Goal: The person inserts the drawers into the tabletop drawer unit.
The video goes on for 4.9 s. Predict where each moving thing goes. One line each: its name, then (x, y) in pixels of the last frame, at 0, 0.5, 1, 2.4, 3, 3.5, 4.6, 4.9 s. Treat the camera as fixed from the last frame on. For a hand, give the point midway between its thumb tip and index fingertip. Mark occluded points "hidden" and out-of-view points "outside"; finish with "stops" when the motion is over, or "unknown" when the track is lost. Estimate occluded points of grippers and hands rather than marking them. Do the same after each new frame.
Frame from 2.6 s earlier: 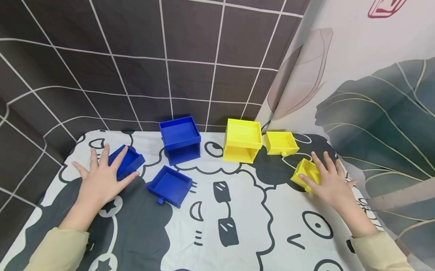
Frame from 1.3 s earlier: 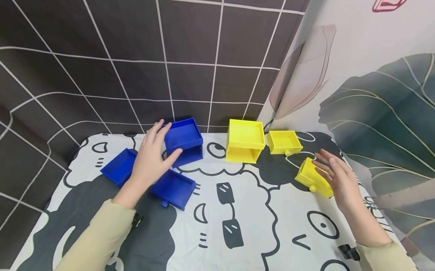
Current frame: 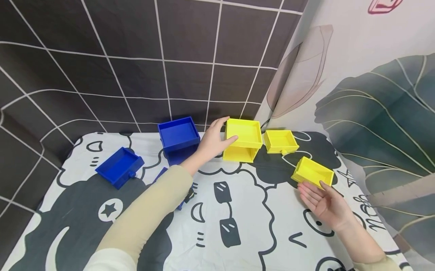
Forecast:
yellow plastic drawer: (313, 173) (313, 173) (313, 173) (301, 170) (284, 169) (269, 166) (243, 159) (244, 158)
right hand: (317, 182) (313, 190) (316, 186) (307, 181) (291, 181) (275, 179) (248, 173) (250, 171)

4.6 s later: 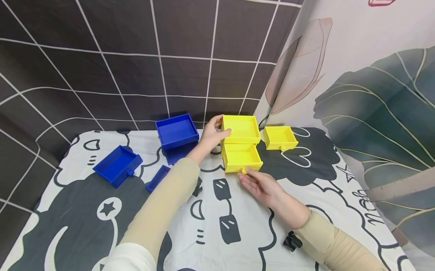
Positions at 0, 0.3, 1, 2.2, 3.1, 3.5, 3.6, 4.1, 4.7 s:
yellow plastic drawer: (242, 157) (243, 156) (242, 154) (241, 145) stops
right hand: (248, 170) (249, 169) (245, 165) (243, 148) (262, 156) (272, 156) (274, 156) (283, 153) (290, 149)

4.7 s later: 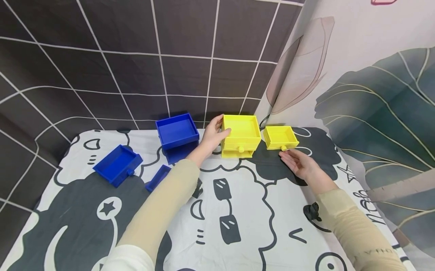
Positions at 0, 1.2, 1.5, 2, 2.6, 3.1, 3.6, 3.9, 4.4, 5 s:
yellow plastic drawer: (281, 138) (281, 138) (281, 138) (286, 141) (295, 151) (296, 161) (284, 171) (274, 174) (257, 174) (240, 167)
right hand: (290, 149) (286, 147) (286, 147) (291, 150) (301, 162) (303, 174) (290, 185) (280, 189) (263, 188) (247, 180)

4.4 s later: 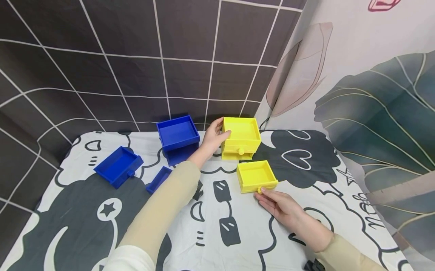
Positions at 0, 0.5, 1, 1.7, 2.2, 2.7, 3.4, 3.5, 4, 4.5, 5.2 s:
yellow plastic drawer: (256, 176) (240, 169) (239, 167) (239, 164) (241, 164) (239, 163) (239, 159) (239, 158) (238, 156) stops
right hand: (263, 190) (247, 182) (244, 179) (243, 177) (244, 177) (242, 175) (243, 164) (243, 162) (242, 157) (244, 157) (248, 160)

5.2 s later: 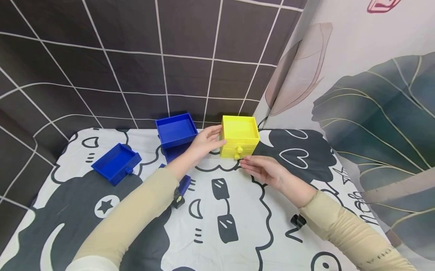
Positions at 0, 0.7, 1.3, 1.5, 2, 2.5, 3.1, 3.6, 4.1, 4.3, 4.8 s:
blue plastic drawer: (182, 185) (182, 185) (182, 185) (182, 185) (182, 185) (182, 185) (182, 185) (174, 181) (174, 180) (173, 178) (174, 173)
left hand: (226, 133) (201, 137) (172, 148) (164, 155) (147, 177) (145, 196) (156, 200) (165, 205) (166, 203) (166, 200) (171, 192)
right hand: (247, 158) (235, 146) (217, 131) (211, 127) (198, 121) (193, 118) (190, 117) (188, 117) (192, 116) (194, 117) (197, 118)

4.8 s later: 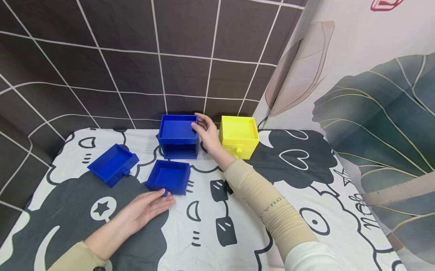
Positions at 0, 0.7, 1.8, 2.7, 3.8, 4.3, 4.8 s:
blue plastic drawer: (169, 177) (172, 164) (178, 158) (176, 157) (178, 148) stops
left hand: (169, 193) (177, 179) (182, 170) (180, 169) (183, 151) (183, 148) (182, 151)

